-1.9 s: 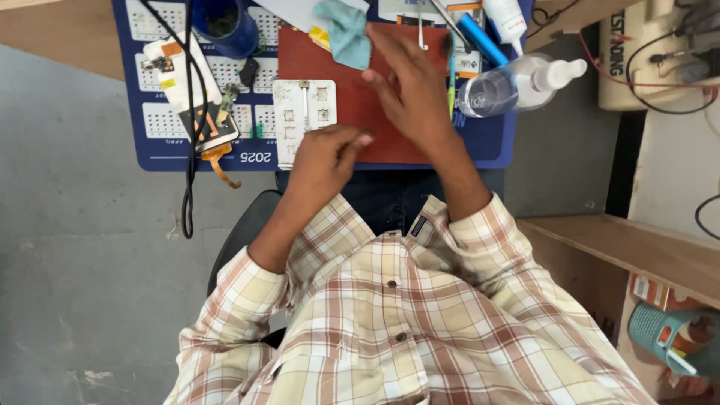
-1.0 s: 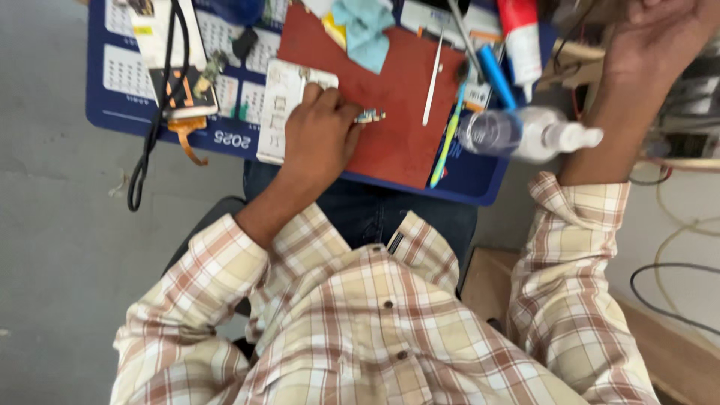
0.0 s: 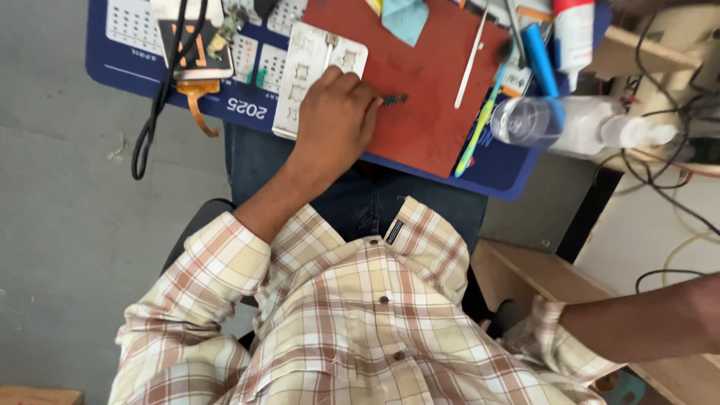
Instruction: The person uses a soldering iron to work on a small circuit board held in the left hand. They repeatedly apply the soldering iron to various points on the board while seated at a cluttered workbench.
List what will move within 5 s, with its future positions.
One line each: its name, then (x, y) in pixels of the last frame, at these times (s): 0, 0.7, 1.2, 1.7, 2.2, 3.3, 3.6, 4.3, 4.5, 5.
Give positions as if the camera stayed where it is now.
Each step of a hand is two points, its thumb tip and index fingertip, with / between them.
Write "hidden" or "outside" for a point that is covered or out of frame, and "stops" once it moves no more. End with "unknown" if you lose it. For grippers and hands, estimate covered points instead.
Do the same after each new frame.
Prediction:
blue soldering iron: hidden (473, 171) (544, 217) (554, 217) (558, 213) (548, 204) (554, 198) (463, 120) (463, 115) (466, 114)
metal tweezers: (515, 28) (515, 28) (515, 28) (515, 28) (525, 2) outside (400, 70) (408, 128) (415, 131) (421, 145)
left hand: (373, 104)/(371, 103) (361, 97)/(369, 88) (428, 88)/(467, 67) (480, 20)/(507, 16) outside outside (387, 60)/(381, 45) (412, 134)/(406, 126) (418, 141)/(409, 128) (425, 153)/(431, 135)

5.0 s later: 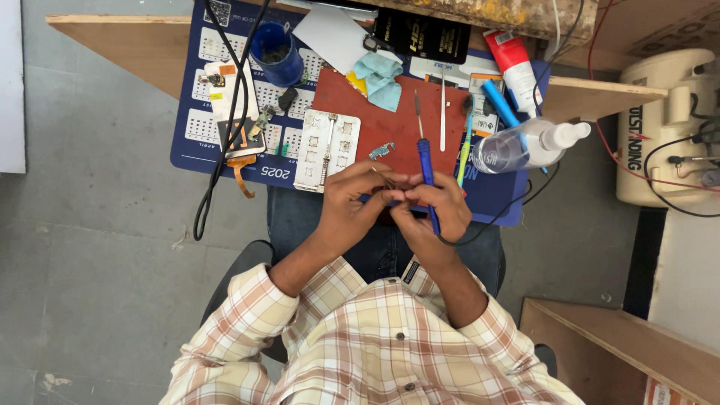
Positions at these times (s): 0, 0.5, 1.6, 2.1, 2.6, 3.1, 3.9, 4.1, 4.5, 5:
blue soldering iron: (425, 160) (452, 167) (435, 187) (432, 175) (423, 159) (424, 157) stops
metal tweezers: (385, 180) (341, 153) (347, 157) (348, 157) (350, 154) stops
left hand: (400, 193)/(401, 178) (358, 154)/(355, 153) (365, 161)/(360, 158) (367, 164)/(361, 161) (362, 162)/(357, 159) stops
right hand: (399, 193)/(412, 192) (464, 189)/(469, 161) (439, 188)/(443, 189) (436, 181)/(440, 176) (424, 169)/(419, 158) (426, 171)/(420, 158) (431, 172)/(424, 159) stops

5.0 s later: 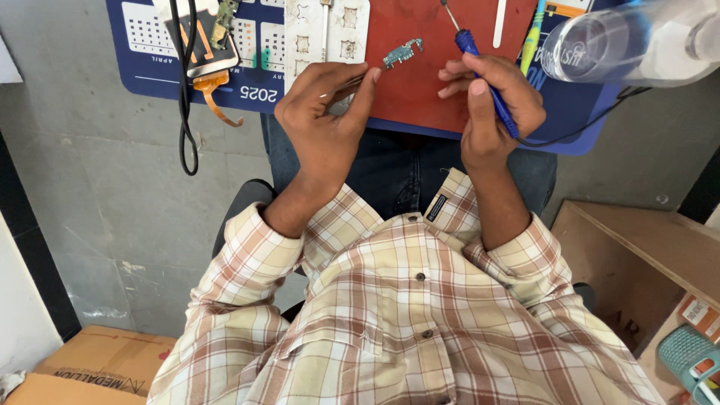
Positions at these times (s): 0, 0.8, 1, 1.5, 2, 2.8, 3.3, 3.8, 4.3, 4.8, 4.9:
blue soldering iron: (474, 54) (470, 69) (467, 90) (460, 118) (449, 112) (453, 109) (452, 112) (456, 108) (470, 94) (459, 101) (457, 102)
metal tweezers: (350, 83) (360, 78) (360, 79) (360, 81) (363, 78) (364, 78) (364, 77) (364, 78) (363, 79) stops
right hand: (479, 79)/(469, 58) (478, 85)/(472, 56) (468, 94)/(466, 81) (457, 119)/(464, 116) (449, 116)/(456, 113) (451, 114)/(456, 109) (452, 117)/(455, 112) (457, 114)/(460, 110) (476, 94)/(475, 85) (466, 110)/(464, 99) (466, 109)/(464, 99)

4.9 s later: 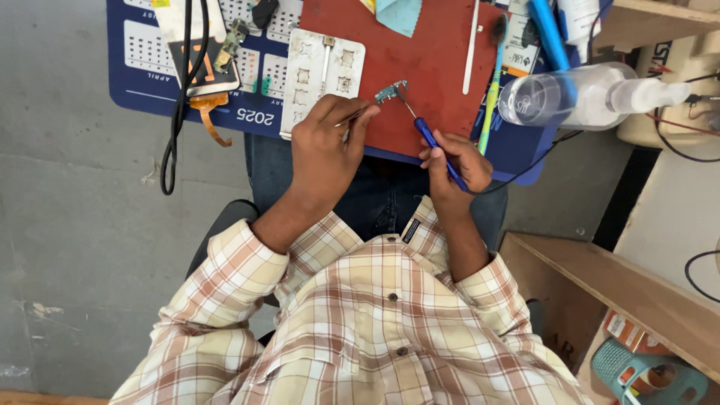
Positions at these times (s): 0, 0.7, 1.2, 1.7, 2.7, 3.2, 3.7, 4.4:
blue soldering iron: (430, 137) (429, 139) (425, 146) (421, 148) (428, 147) (429, 147) (346, 14) outside
small teal circuit board: (389, 91) (388, 91) (384, 90) (383, 90) (383, 87) (379, 86) (369, 91) (362, 86)
right hand: (437, 143)/(435, 135) (434, 146)/(433, 137) (424, 154)/(429, 146) (422, 154)/(426, 146) (429, 154)/(432, 149) (434, 155)/(436, 146) (339, 46)/(332, 48) outside

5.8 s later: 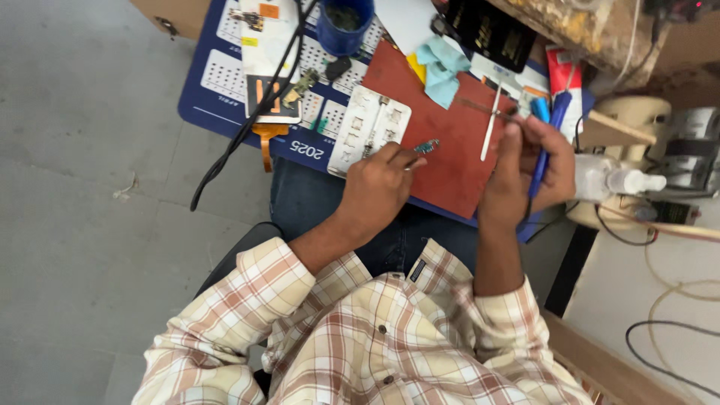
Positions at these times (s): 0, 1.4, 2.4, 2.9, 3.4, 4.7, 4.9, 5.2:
blue soldering iron: (556, 121) (476, 188) (471, 188) (456, 189) (453, 185) (460, 179) (465, 188) (447, 184)
small teal circuit board: (425, 147) (436, 156) stops
flat silver tweezers: (488, 110) (449, 176) (449, 173) (437, 175) (437, 170) (444, 164) (445, 171) (430, 171)
right hand: (511, 127)/(522, 123) (448, 190)/(454, 193) (446, 195)/(454, 184) (437, 196)/(442, 186) (437, 191)/(439, 184) (445, 184)/(447, 181) (446, 188)/(448, 185) (431, 189)/(433, 188)

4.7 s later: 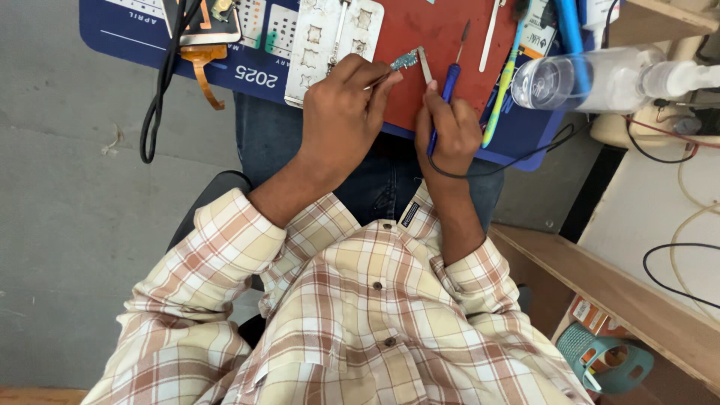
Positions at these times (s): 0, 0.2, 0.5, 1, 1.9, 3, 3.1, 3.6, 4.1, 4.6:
blue soldering iron: (448, 89) (454, 99) (432, 96) (447, 94) (465, 94) (443, 107) (444, 108) (426, 117) (414, 125) (429, 127)
metal tweezers: (378, 80) (377, 78) (360, 75) (365, 76) (369, 20) (382, 53) (368, 64) (393, 69) (394, 65) (386, 62)
flat silver tweezers: (426, 71) (429, 79) (409, 82) (421, 78) (427, 89) (415, 94) (416, 95) (413, 101) (401, 103) (413, 103)
left hand: (397, 77)/(388, 78) (396, 75)/(388, 74) (383, 62)/(376, 61) (383, 65)/(375, 59) (350, 63)/(375, 40) (394, 63)/(394, 33) (394, 61)/(390, 43) (411, 76)/(404, 65) (411, 70)/(403, 62) (405, 67)/(398, 62)
right hand: (430, 97)/(431, 92) (431, 102)/(432, 98) (413, 106)/(414, 103) (421, 103)/(422, 102) (439, 103)/(443, 95) (425, 121)/(422, 118) (426, 124)/(421, 118) (419, 141)/(411, 133) (415, 154)/(406, 143) (422, 156)/(415, 147)

